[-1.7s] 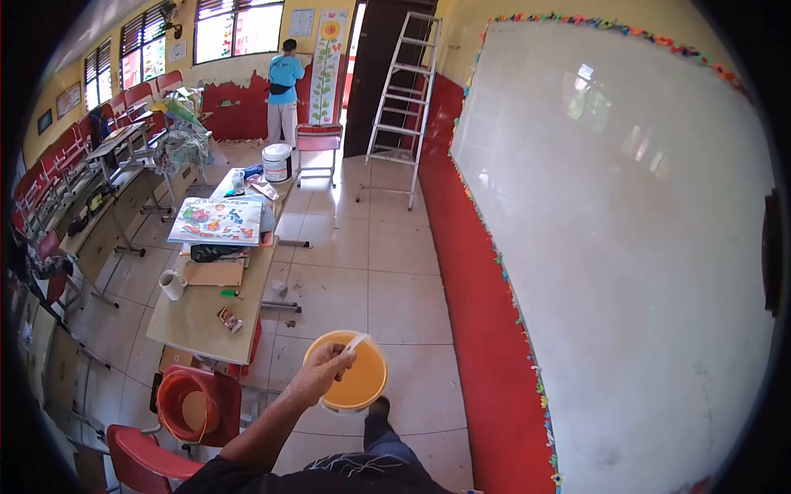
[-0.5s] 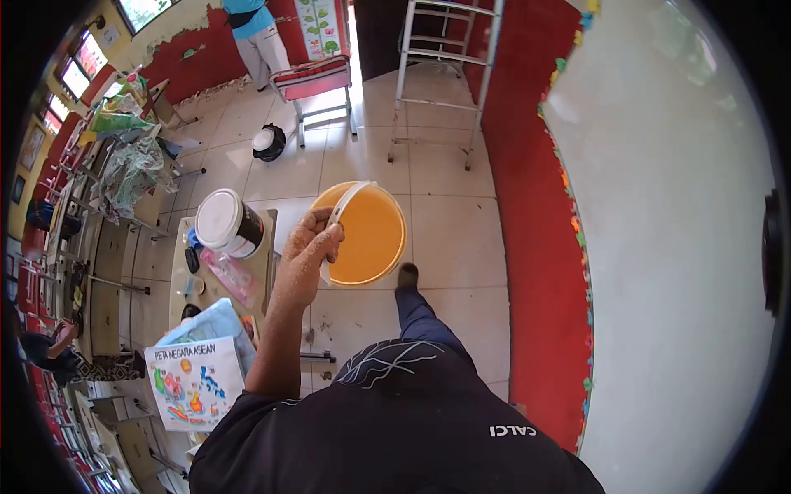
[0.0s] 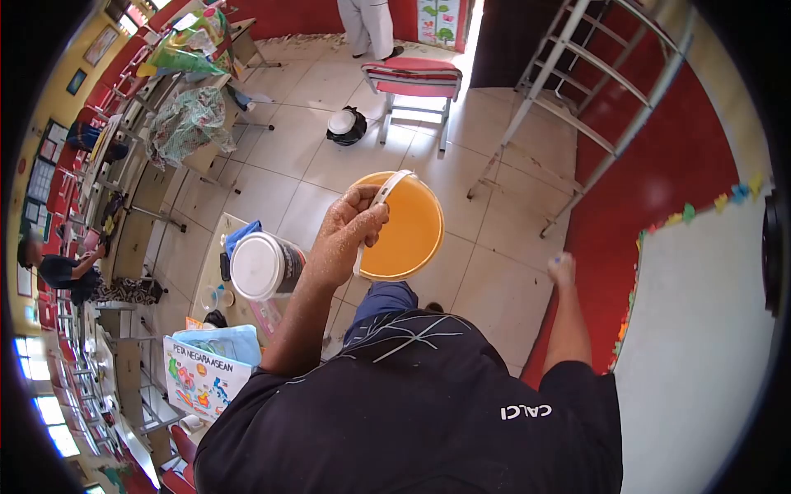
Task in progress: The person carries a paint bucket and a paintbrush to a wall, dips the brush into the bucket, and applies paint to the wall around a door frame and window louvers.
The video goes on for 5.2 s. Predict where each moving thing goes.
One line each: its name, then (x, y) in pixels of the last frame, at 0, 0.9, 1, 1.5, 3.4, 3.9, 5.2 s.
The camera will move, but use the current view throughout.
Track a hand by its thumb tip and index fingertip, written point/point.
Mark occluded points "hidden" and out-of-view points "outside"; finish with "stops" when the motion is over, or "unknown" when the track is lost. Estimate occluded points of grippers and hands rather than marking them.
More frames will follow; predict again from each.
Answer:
paint bucket with white handle: (395, 227) outside outside outside hidden outside outside
blue-handled paintbrush: (557, 261) (549, 130) (547, 127) (543, 131) hidden hidden hidden
aluminium stepladder: (583, 99) (583, 99) (583, 99) (611, 94) hidden outside outside
left hand: (380, 206)/(386, 192) outside outside outside unknown
right hand: (553, 262)/(555, 264) (516, 115)/(519, 104) (519, 111)/(522, 104) (522, 111)/(521, 116) unknown

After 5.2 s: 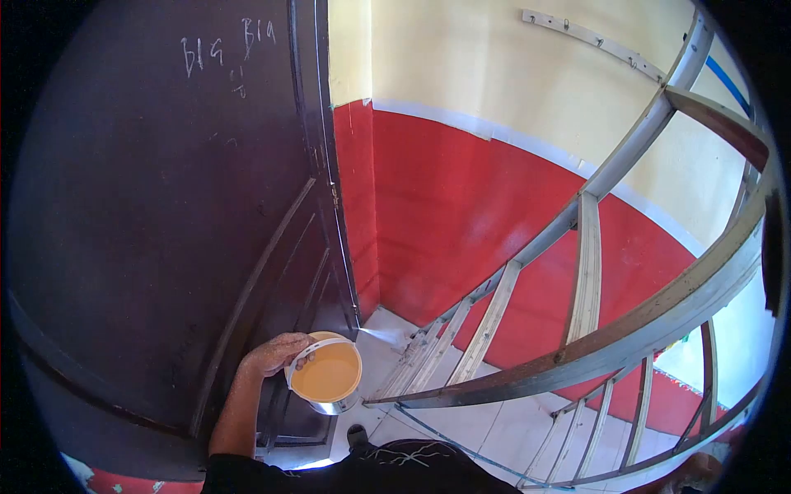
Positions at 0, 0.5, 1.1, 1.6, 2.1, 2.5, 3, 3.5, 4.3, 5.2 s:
paint bucket with white handle: (326, 373) (296, 364) (284, 354) (292, 345) (289, 345) (286, 347) (283, 348) (289, 328) (311, 318) (326, 291)
blue-handled paintbrush: hidden (679, 453) (484, 271) (512, 261) (499, 263) (503, 266) (508, 272) (522, 283) (523, 279) (532, 281)
aluminium stepladder: (606, 315) (606, 315) (580, 324) (566, 325) (568, 339) (584, 323) (584, 330) (573, 325) (562, 319) (561, 322)
left hand: (306, 341)/(319, 348) (284, 340)/(298, 341) (273, 335)/(284, 334) (278, 321)/(287, 317) (269, 315)/(281, 314) (267, 315)/(277, 315) (265, 312)/(275, 311) (268, 293)/(280, 292) (291, 283)/(300, 284) (303, 254)/(309, 256)
right hand: (707, 402)/(715, 396) (589, 415)/(608, 406) (453, 336)/(456, 330) (483, 314)/(481, 301) (474, 326)/(474, 298) (477, 323)/(479, 301) (481, 336)/(485, 307) (500, 330)/(500, 313) (501, 324)/(502, 309) (506, 330)/(507, 308)

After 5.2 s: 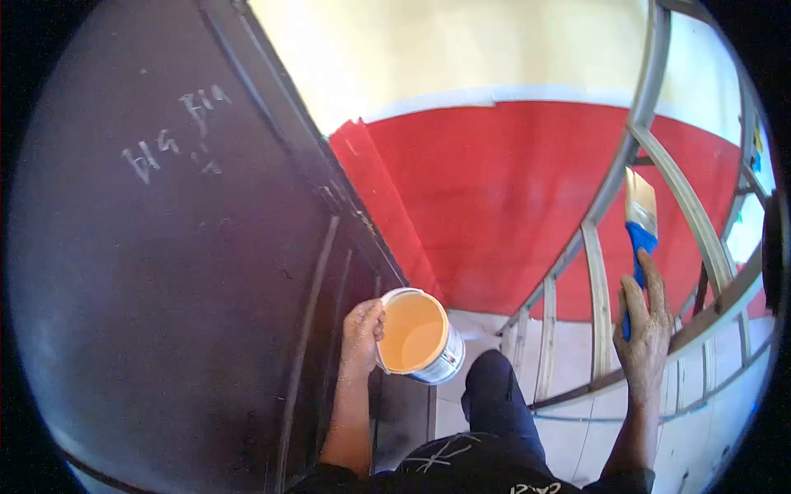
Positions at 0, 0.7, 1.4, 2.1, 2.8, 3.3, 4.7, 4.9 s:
paint bucket with white handle: (419, 336) (409, 320) (436, 203) (413, 106) (342, 102) (346, 100) (317, 64) (318, 69)
blue-handled paintbrush: (641, 238) (566, 164) (547, 119) (603, 90) (572, 73) (508, 63) outside outside
aluminium stepladder: (661, 266) (684, 245) (588, 222) stops
left hand: (378, 306)/(385, 305) (389, 280)/(392, 291) (414, 181)/(410, 178) (363, 76)/(356, 69) (308, 59)/(275, 49) (308, 54)/(269, 49) (293, 58)/(263, 66) (295, 59)/(264, 65)
right hand: (633, 302)/(629, 279) (592, 200)/(592, 187) (573, 93)/(567, 94) (626, 67)/(621, 69) (584, 50)/(580, 54) (504, 60)/(501, 57) outside outside

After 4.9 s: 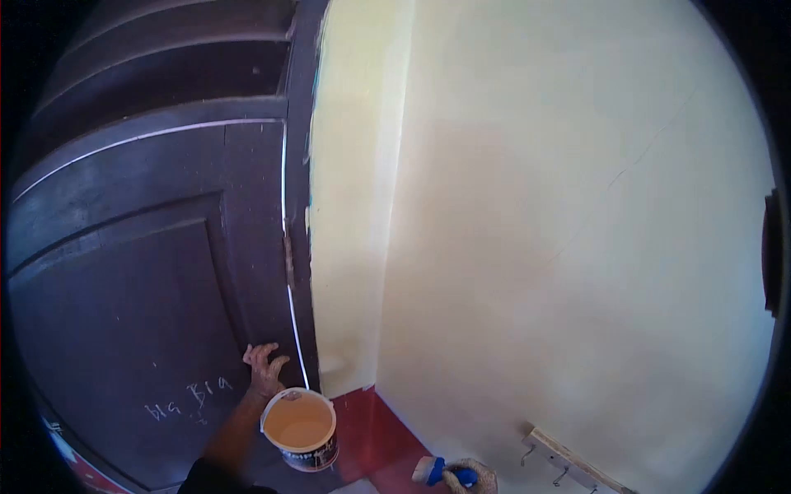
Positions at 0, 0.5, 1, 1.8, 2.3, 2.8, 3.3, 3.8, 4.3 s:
paint bucket with white handle: (302, 430) (307, 433) (300, 427) (301, 426) (307, 420) (308, 423) (290, 434) (296, 493) (288, 488)
blue-handled paintbrush: (440, 472) (459, 491) (472, 489) (421, 460) (384, 429) (406, 443) (401, 444) (310, 482) (312, 489)
left hand: (302, 391)/(284, 359) (307, 393)/(288, 361) (304, 386)/(289, 364) (297, 382)/(286, 356) (300, 379)/(285, 356) (302, 381)/(283, 352) (295, 408)/(281, 373) (303, 457)/(279, 419) (299, 462)/(268, 424)
right hand: (448, 474)/(451, 467) outside outside (437, 473)/(439, 467) (400, 443)/(399, 434) (427, 451)/(428, 446) (441, 453)/(439, 443) (318, 480)/(314, 473) (319, 490)/(307, 486)

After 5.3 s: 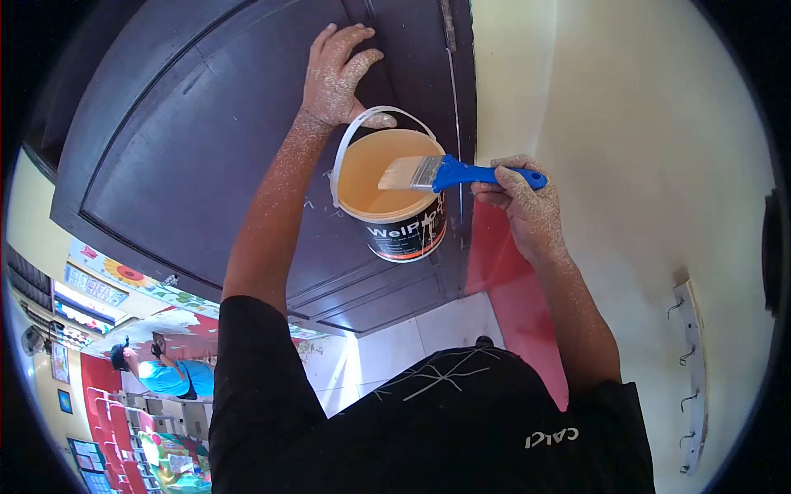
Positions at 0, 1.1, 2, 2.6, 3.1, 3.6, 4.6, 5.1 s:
paint bucket with white handle: (393, 195) (383, 201) (374, 180) (398, 158) (381, 164) (393, 160) (401, 162) (394, 164)
blue-handled paintbrush: (451, 174) (383, 171) (440, 140) (472, 122) hidden outside (542, 53) hidden
left hand: (396, 120)/(377, 54) (387, 101)/(370, 52) (383, 100)/(355, 45) (384, 95)/(346, 45) (381, 98)/(346, 49) (381, 96)/(343, 49) (381, 98)/(342, 48) (388, 97)/(347, 47)
right hand: (499, 167)/(494, 164) (385, 170)/(383, 165) (489, 127)/(483, 128) (528, 120)/(520, 119) unknown

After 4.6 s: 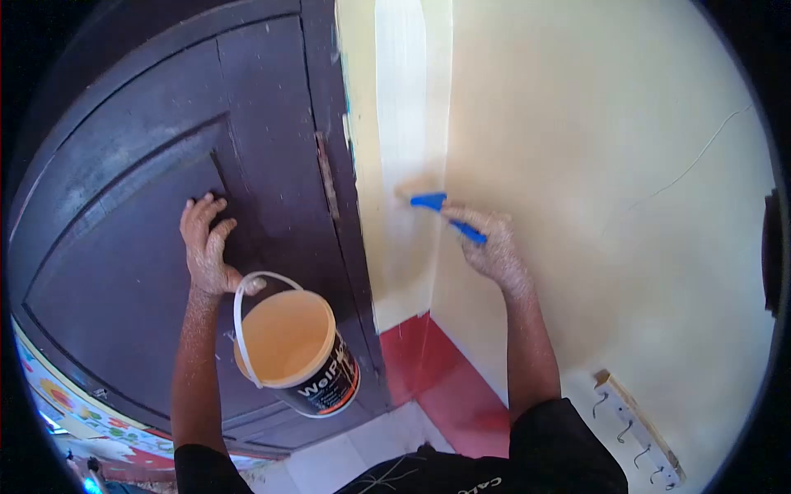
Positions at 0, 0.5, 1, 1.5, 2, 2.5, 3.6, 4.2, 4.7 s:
blue-handled paintbrush: (435, 204) outside (434, 239) (458, 143) outside (446, 147) outside (401, 145) (408, 297)
right hand: (461, 226)/(450, 210) outside (451, 263)/(447, 250) (475, 165)/(472, 149) outside (461, 176)/(460, 160) outside (432, 180)/(418, 157) (426, 306)/(419, 297)

